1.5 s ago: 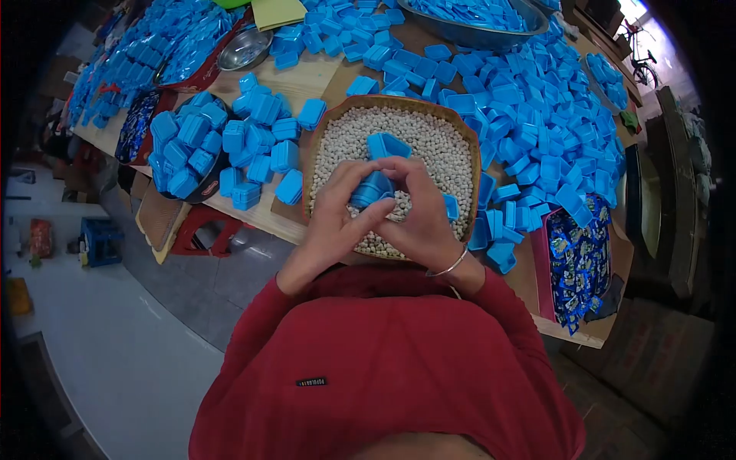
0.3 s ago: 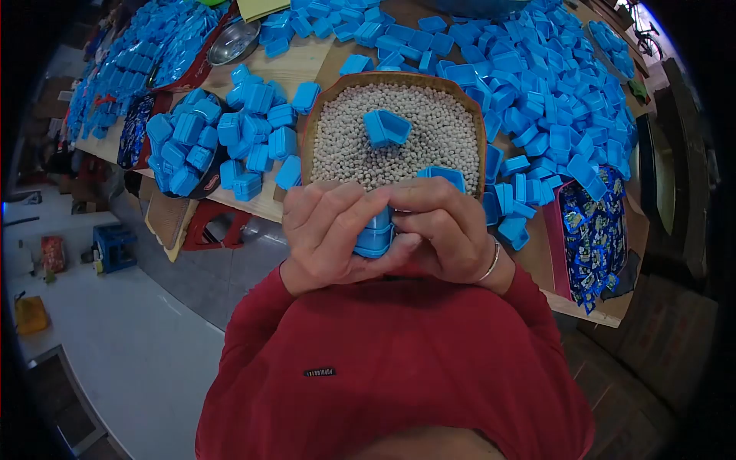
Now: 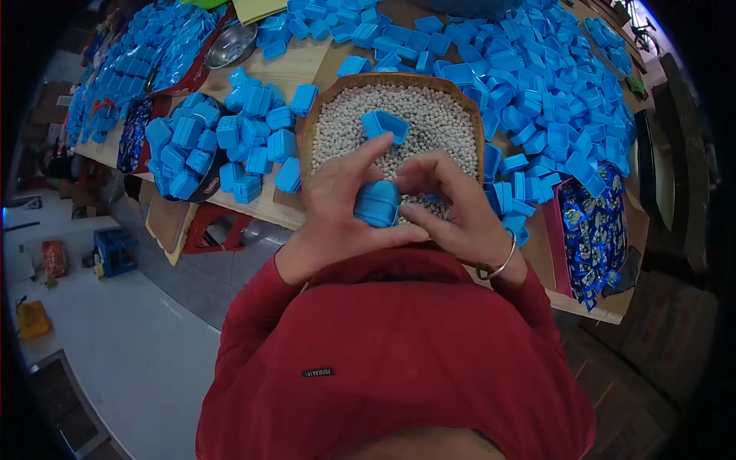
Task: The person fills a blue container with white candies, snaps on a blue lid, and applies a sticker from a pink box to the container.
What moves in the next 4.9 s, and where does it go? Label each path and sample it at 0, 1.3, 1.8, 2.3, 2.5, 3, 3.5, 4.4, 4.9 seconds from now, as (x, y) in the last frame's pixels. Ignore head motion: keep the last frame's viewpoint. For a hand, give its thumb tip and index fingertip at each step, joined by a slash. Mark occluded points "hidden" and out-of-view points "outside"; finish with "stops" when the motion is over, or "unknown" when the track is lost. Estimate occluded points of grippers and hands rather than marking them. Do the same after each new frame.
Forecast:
blue lidded container: (376, 204) (371, 207) (297, 213) (276, 203) (271, 207) stops
blue plastic container: (390, 127) (390, 127) (374, 128) (377, 156) (326, 172) (346, 187) (352, 182) (382, 190) (415, 189)
blue inner tray: hidden hidden hidden hidden hidden hidden hidden (585, 161) (441, 190)
portion of white candies: hidden hidden hidden hidden hidden (381, 170) (357, 185) (378, 194) (411, 189)
left hand: (418, 235)/(386, 139) (390, 213)/(367, 165) (282, 199)/(275, 191) (286, 188)/(271, 173) (337, 180)/(322, 149) (352, 202)/(349, 170) (358, 203)/(354, 164) (380, 213)/(380, 175) (421, 211)/(428, 172)
right hand: (402, 216)/(404, 180) (392, 213)/(396, 212) (368, 162)/(376, 132) (384, 177)/(388, 146) (369, 192)/(362, 162) (383, 177)/(376, 167) (398, 190)/(395, 185) (583, 174)/(586, 171) (451, 213)/(452, 176)

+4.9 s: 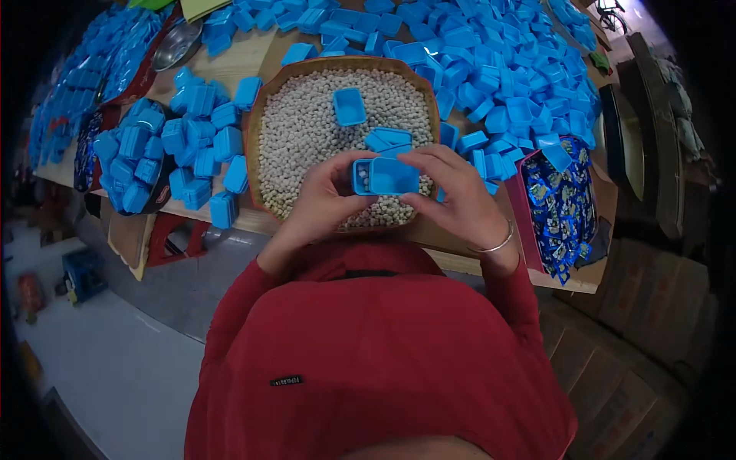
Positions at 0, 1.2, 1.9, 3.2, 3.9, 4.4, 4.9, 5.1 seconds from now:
blue plastic container: (366, 177) (357, 177) (344, 191) (364, 200) (352, 195) (371, 189) (329, 170) (322, 163)
blue inner tray: (393, 176) (382, 171) (379, 179) (357, 196) (345, 192) (369, 185) (330, 166) (325, 159)
dark blue printed sticker packet: hidden hidden hidden hidden (561, 192) (433, 186) (333, 169) (329, 160)
left hand: (375, 200)/(379, 158) (383, 205)/(379, 160) (371, 215)/(370, 172) (352, 204)/(360, 172) (344, 199)/(347, 172) (368, 177)/(376, 165) (309, 155)/(330, 138) (314, 152)/(327, 135)
right hand: (407, 199)/(404, 160) (393, 198)/(387, 169) (393, 207)/(387, 186) (564, 186)/(570, 180) (559, 191)/(564, 194) (438, 174)/(431, 158) (346, 191)/(334, 143) (388, 111)/(385, 75)

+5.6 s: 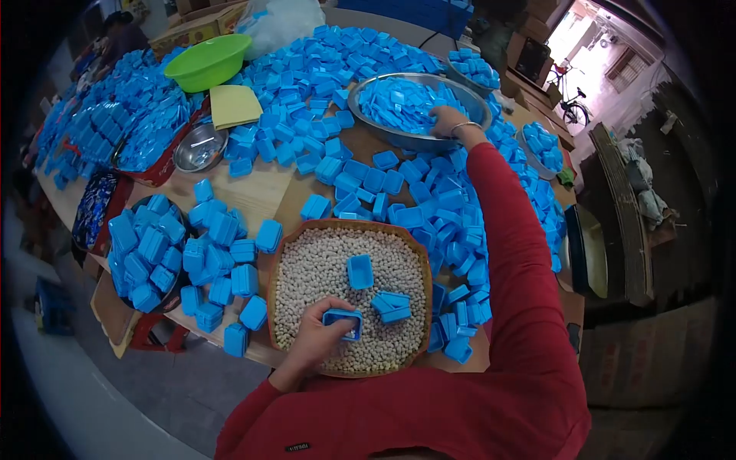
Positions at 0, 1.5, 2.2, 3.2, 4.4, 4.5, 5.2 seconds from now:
blue plastic container: (343, 325) (352, 356) (356, 358) (357, 357) (353, 347) stops
left hand: (353, 321)/(352, 312) (365, 371)/(360, 335) (362, 377)/(362, 340) (368, 376)/(367, 338) (353, 370)/(355, 337) (357, 367)/(355, 328) (368, 364)/(357, 318)
right hand: (435, 130)/(430, 119) (380, 370)/(371, 363) (379, 373)/(374, 371) (382, 373)/(378, 367) (367, 369)/(367, 327) (363, 368)/(369, 325) (359, 367)/(377, 343)

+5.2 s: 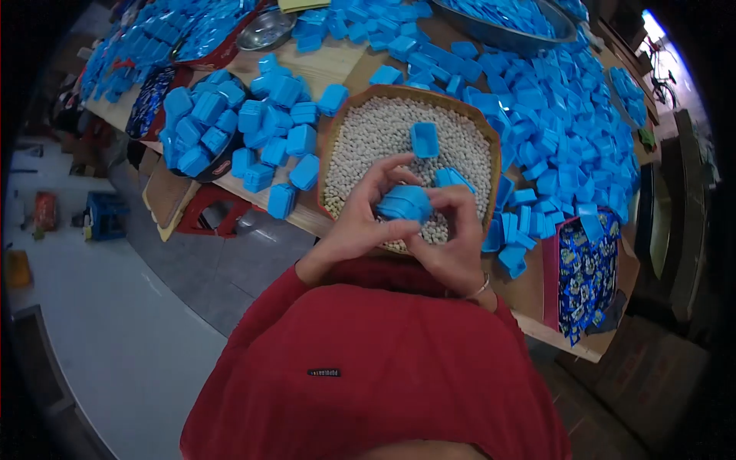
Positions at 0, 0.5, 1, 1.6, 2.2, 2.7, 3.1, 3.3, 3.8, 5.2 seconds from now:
blue plastic container: (404, 204) (392, 198) (383, 205) (382, 226) (285, 135) (278, 143) stops
blue plastic container: (424, 140) (424, 140) (424, 140) (424, 140) (428, 135) (414, 153) (420, 169) (422, 167) (406, 195) (425, 225)
portion of white candies: hidden hidden hidden hidden hidden (408, 152) (421, 170) (419, 172) (407, 196) hidden
left hand: (416, 223)/(414, 168) (397, 207)/(393, 178) (398, 225)/(399, 192) (397, 233)/(405, 207) (309, 131)/(294, 115) (387, 165)/(391, 129) (361, 174)/(361, 155) (360, 177)/(360, 159) (371, 180)/(384, 174) (433, 249)/(445, 210)
right hand: (405, 231)/(431, 202) (394, 231)/(402, 194) (404, 217)/(399, 205) (402, 225)/(410, 224) (429, 153)/(429, 129) (419, 167)/(416, 138) (428, 191)/(425, 150) (430, 190)/(423, 154) (407, 217)/(411, 176) (454, 255)/(451, 241)

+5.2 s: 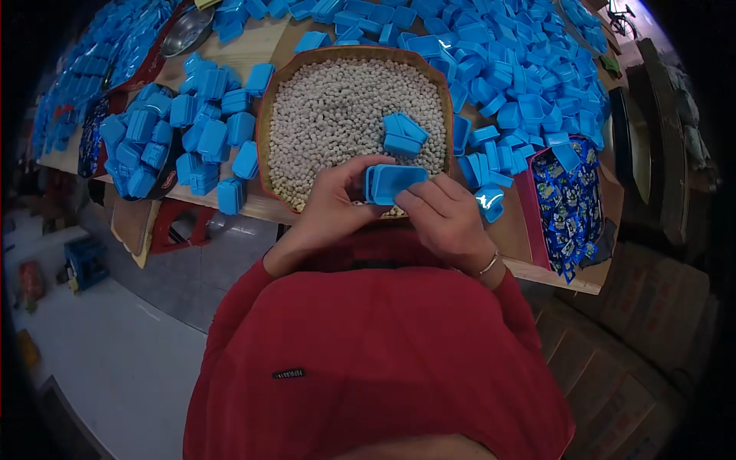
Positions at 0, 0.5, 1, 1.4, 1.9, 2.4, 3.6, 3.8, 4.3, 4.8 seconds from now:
blue plastic container: (375, 185) (380, 185) (382, 178) (377, 181) (382, 165) (367, 167) (342, 150) (335, 150) (321, 148) (326, 152)
blue inner tray: (399, 184) (402, 185) (403, 177) (402, 181) (374, 162) (360, 163) (345, 150) (340, 152) (329, 153) (331, 154)
dark blue printed sticker packet: hidden hidden hidden hidden hidden (560, 182) (347, 149) (341, 150) (333, 156) (337, 155)
left hand: (389, 210)/(393, 164) (387, 207)/(401, 160) (391, 198)/(401, 148) (386, 199)/(396, 153) (371, 158)/(379, 147) (359, 157)/(366, 152) (351, 153)/(352, 136) (346, 154)/(346, 136) (335, 151)/(338, 138) (335, 154)/(341, 140)
right hand: (413, 212)/(405, 197) (414, 215)/(404, 200) (417, 204)/(410, 188) (417, 209)/(407, 192) (456, 186)/(460, 179) (557, 182)/(563, 179) (387, 73)/(395, 69) outside outside (400, 9)/(393, 5)

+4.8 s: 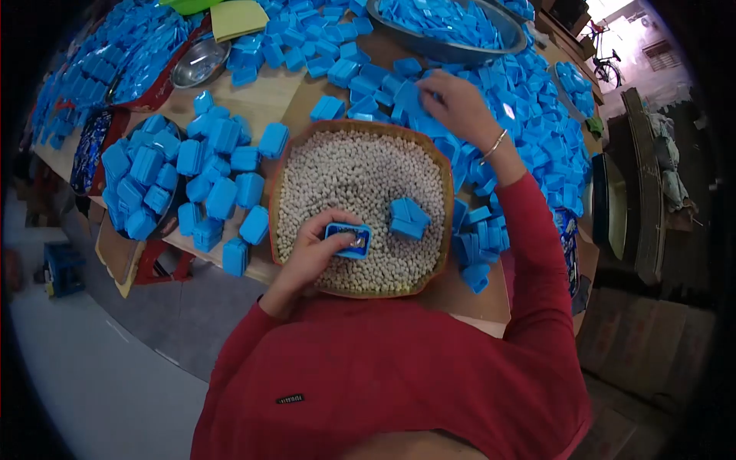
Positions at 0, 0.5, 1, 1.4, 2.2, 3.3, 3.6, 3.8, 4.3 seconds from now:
blue plastic container: (346, 242) (342, 245) (353, 246) (356, 255) (363, 249) (370, 244) (370, 244) (380, 240) (343, 253)
blue lid with tabs: (428, 92) (385, 173) (369, 238) (357, 248) (364, 261) (367, 254) (365, 251) (374, 254) (332, 256)
left hand: (350, 238)/(356, 225) (344, 240)/(346, 225) (362, 267)/(358, 226) (363, 271)/(362, 229) (367, 269)/(369, 232) (387, 265)/(378, 219) (387, 254)/(377, 226) (386, 278)/(354, 204) (348, 274)/(353, 232)
right hand: (424, 97)/(417, 90) (401, 180)/(401, 172) (391, 251)/(385, 230) (383, 268)/(375, 246) (384, 255)/(392, 238) (374, 263)/(381, 225) (375, 263)/(383, 233) (382, 258)/(387, 225) (366, 263)/(359, 258)

